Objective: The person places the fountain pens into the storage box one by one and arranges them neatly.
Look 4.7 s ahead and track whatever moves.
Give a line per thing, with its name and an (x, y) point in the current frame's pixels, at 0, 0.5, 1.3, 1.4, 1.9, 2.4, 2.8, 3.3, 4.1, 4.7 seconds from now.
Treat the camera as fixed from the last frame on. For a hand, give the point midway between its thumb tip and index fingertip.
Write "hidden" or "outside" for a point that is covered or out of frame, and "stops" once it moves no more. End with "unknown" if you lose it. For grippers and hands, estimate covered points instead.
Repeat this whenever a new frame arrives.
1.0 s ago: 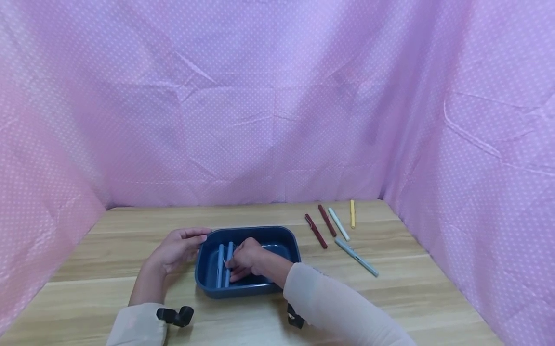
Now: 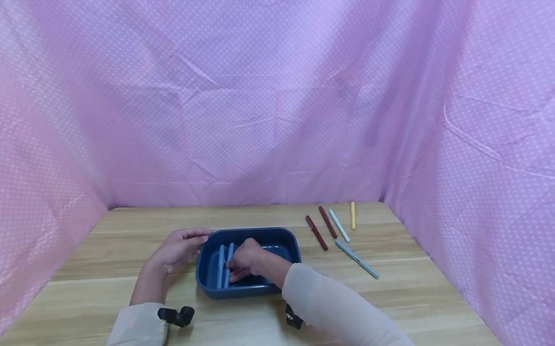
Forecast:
right hand: (223, 266) (223, 263) (225, 258) (225, 257) (233, 244) (257, 227) (282, 217) (313, 218) (343, 233) (347, 245)

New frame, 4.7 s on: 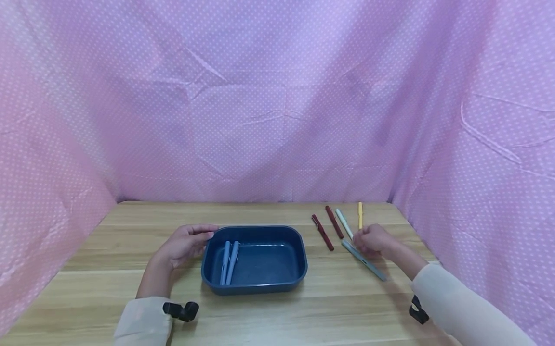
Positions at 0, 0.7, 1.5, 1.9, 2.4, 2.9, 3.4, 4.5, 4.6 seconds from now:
gray-green fountain pen: (363, 260) (364, 261) (364, 260) (364, 258) (363, 252) (352, 242) (344, 238) (326, 232) (322, 231)
right hand: (355, 246) (357, 255) (355, 258) (355, 255) (354, 248) (343, 237) (334, 231) (314, 222) (311, 222)

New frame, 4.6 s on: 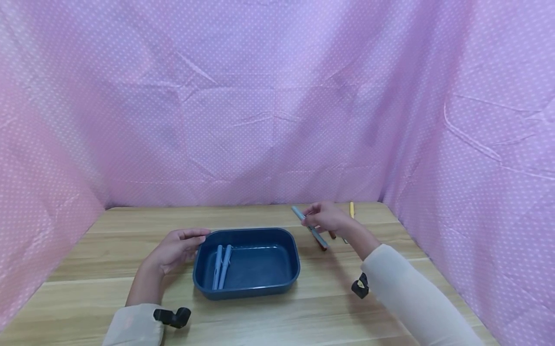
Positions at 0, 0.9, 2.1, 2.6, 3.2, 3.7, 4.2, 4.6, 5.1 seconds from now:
gray-green fountain pen: (310, 228) (288, 229) (260, 237) (251, 249) (245, 260) (243, 265) (244, 264) (239, 265) (235, 265)
right hand: (301, 221) (278, 222) (248, 232) (239, 244) (234, 256) (233, 264) (236, 264) (231, 265) (230, 264)

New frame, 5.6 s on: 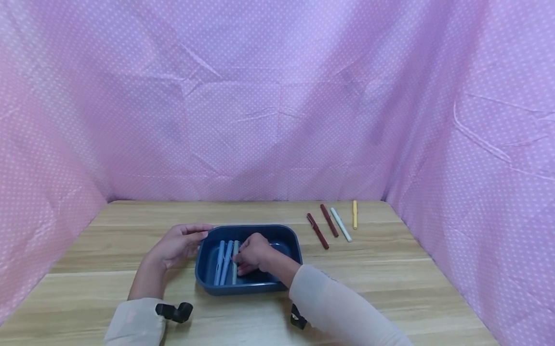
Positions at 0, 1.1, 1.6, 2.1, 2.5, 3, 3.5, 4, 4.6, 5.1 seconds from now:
right hand: (231, 260) (239, 250) (249, 235) (264, 222) (280, 215) (300, 214) (308, 215) (323, 209) (330, 208) (314, 218)

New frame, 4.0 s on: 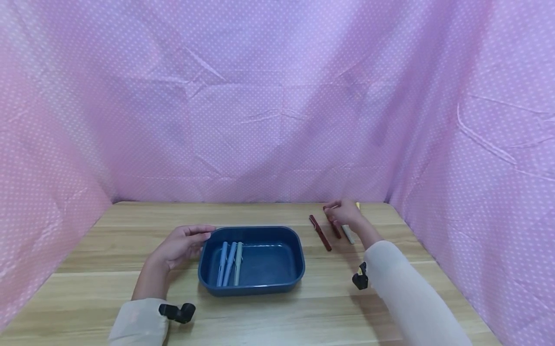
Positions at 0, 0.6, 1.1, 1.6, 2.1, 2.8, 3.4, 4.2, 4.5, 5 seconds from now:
dark red fountain pen: (320, 233) (320, 233) (320, 233) (321, 234) (320, 232) (320, 230) (319, 226) (317, 222) (313, 221) (302, 219)
right hand: (325, 211) (333, 210) (316, 219) (312, 224) (313, 228) (313, 224) (312, 217) (309, 212) (305, 210) (297, 208)

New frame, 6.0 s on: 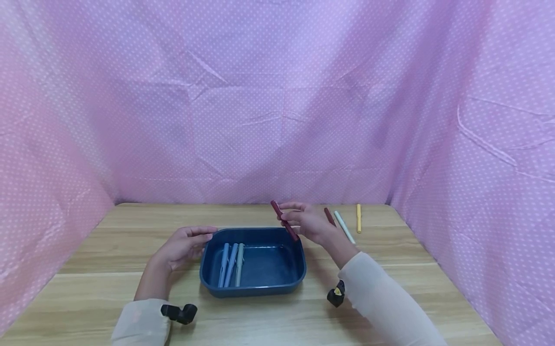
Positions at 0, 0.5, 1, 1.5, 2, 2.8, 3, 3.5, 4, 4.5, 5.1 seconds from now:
dark red fountain pen: (284, 221) (273, 231) (266, 243) (263, 253) (258, 259) (252, 261) (252, 261) (250, 261) (246, 260) stops
right hand: (278, 213) (266, 224) (257, 237) (254, 248) (250, 255) (249, 260) (248, 261) (249, 262) (245, 262) (243, 263) (249, 255)

